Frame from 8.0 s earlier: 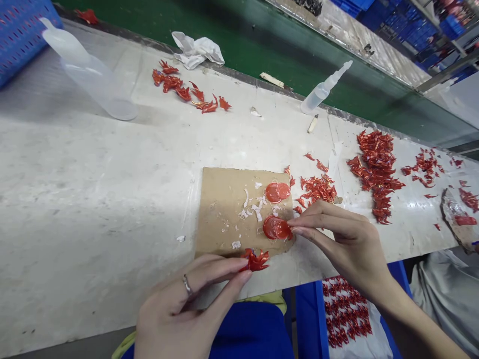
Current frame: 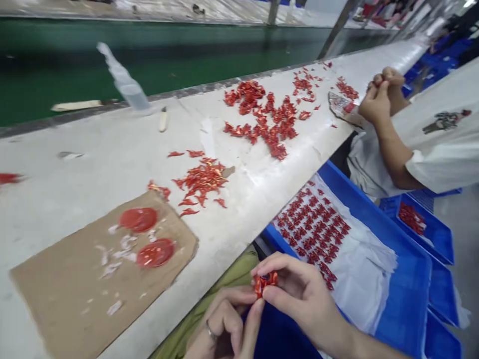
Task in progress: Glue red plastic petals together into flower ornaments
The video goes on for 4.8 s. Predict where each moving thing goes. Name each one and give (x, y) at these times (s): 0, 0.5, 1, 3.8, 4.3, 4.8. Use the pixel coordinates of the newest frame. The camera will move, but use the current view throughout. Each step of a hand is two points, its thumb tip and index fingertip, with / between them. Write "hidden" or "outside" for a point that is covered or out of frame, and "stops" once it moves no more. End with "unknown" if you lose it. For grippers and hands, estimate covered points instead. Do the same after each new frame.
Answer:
red plastic flower ornament: (264, 283) (322, 274) (344, 270) hidden hidden hidden
red plastic petal: hidden hidden hidden (207, 212) (145, 263) (141, 267)
right hand: (261, 298)/(256, 278) (342, 250)/(341, 253) (345, 268)/(345, 265) (206, 214)/(208, 214) (156, 250)/(132, 263) (151, 252)/(130, 269)

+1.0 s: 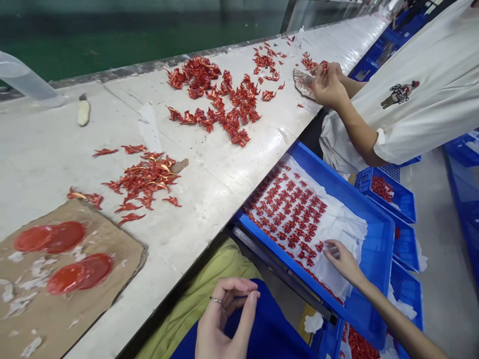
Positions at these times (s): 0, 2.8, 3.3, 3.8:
red plastic petal: hidden (145, 219) (37, 301) (35, 307)
right hand: (320, 245)/(321, 242) (142, 221)/(147, 220) (59, 280)/(7, 309) (54, 284)/(11, 314)

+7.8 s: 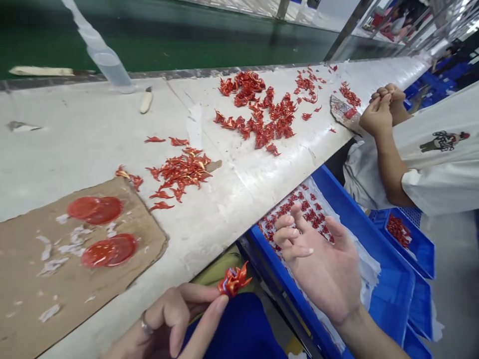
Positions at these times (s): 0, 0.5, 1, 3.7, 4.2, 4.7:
red plastic flower ornament: hidden (268, 280) (305, 268) hidden hidden hidden
red plastic petal: hidden hidden hidden hidden (133, 231) (63, 283)
right hand: (322, 215)/(300, 212) (268, 308)/(262, 271) (307, 268)/(299, 262) (138, 221)/(127, 224) (140, 225)/(124, 235) (82, 265)/(41, 285)

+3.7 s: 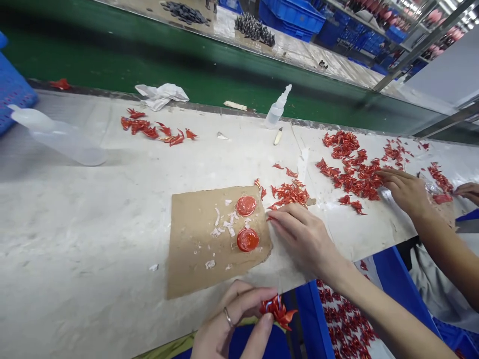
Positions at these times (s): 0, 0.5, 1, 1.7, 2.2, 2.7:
red plastic flower ornament: hidden hidden (226, 277) hidden hidden (244, 285)
red plastic petal: hidden (277, 229) (254, 246) (274, 249) (273, 286) (249, 289)
right hand: (276, 221)/(264, 218) (281, 226)/(273, 229) (260, 239)/(250, 242) (274, 242)/(272, 243) (275, 270)/(269, 274) (259, 287)/(239, 293)

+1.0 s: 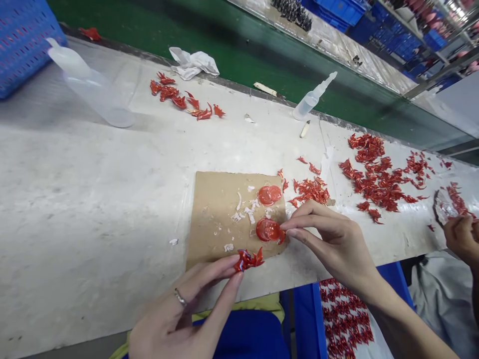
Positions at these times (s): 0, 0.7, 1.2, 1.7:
red plastic flower ornament: (249, 260) hidden hidden (273, 271)
red plastic petal: (281, 234) (309, 240) (314, 277) (281, 276)
right hand: (286, 228)/(279, 230) (309, 233)/(305, 234) (314, 261)/(310, 264) (289, 275)/(274, 279)

